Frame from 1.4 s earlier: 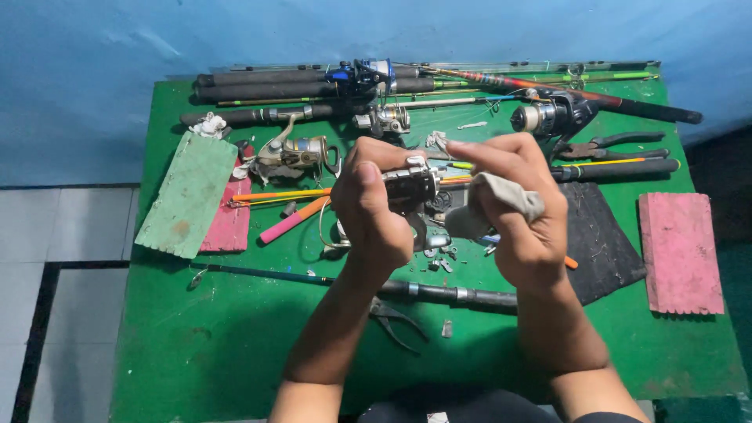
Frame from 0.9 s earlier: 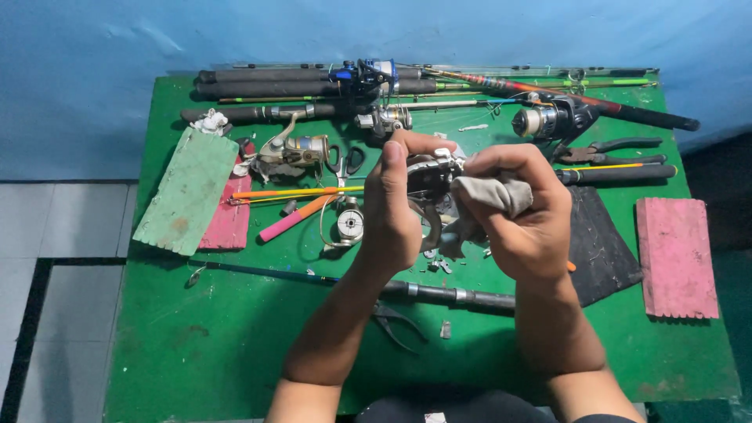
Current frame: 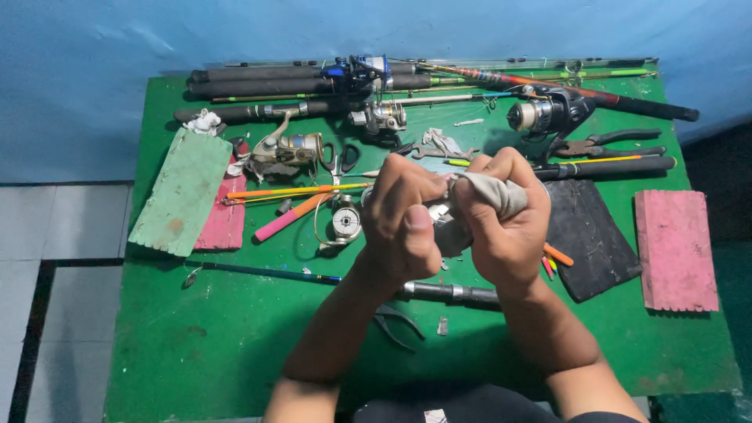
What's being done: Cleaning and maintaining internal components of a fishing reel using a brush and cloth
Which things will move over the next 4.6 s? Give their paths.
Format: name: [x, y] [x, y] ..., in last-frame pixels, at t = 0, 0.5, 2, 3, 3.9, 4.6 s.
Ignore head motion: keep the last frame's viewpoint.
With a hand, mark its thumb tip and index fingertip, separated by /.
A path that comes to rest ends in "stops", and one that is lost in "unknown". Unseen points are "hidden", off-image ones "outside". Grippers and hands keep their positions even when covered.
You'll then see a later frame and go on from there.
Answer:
silver and black fishing reel body: [437, 211] [424, 220] [423, 195] [443, 188] hidden [438, 193]
grey cleaning cloth: [488, 199] [483, 215] [516, 226] [486, 209] [480, 192] [500, 171]
left hand: [415, 211]/[444, 199] [388, 223]/[437, 202] [467, 233]/[429, 136] [476, 209]/[439, 138] [457, 193]/[454, 143] [470, 219]/[439, 137]
right hand: [462, 183]/[479, 200] [453, 201]/[473, 215] [520, 223]/[502, 200] [462, 208]/[454, 151] [431, 192]/[468, 178] [462, 159]/[469, 151]

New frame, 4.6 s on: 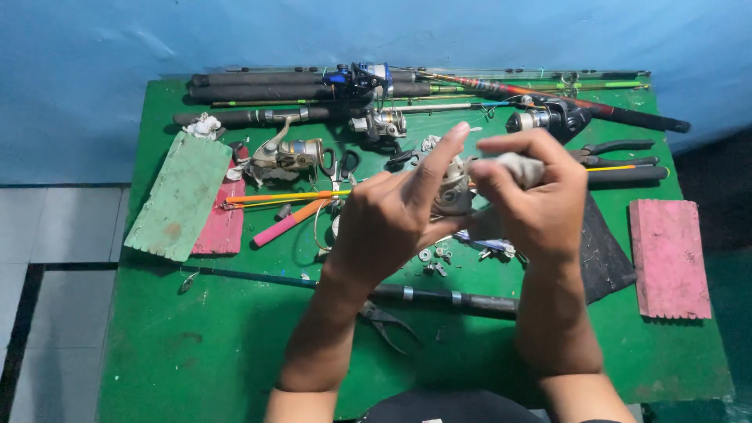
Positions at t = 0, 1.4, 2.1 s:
silver and black fishing reel body: [452, 192] [457, 192] [439, 179]
grey cleaning cloth: [515, 172] [490, 192] [530, 179]
left hand: [483, 219]/[458, 135] [489, 213]/[462, 149] [479, 204]/[436, 138]
right hand: [476, 158]/[483, 150] [494, 183]/[486, 173] [517, 161]/[522, 155]

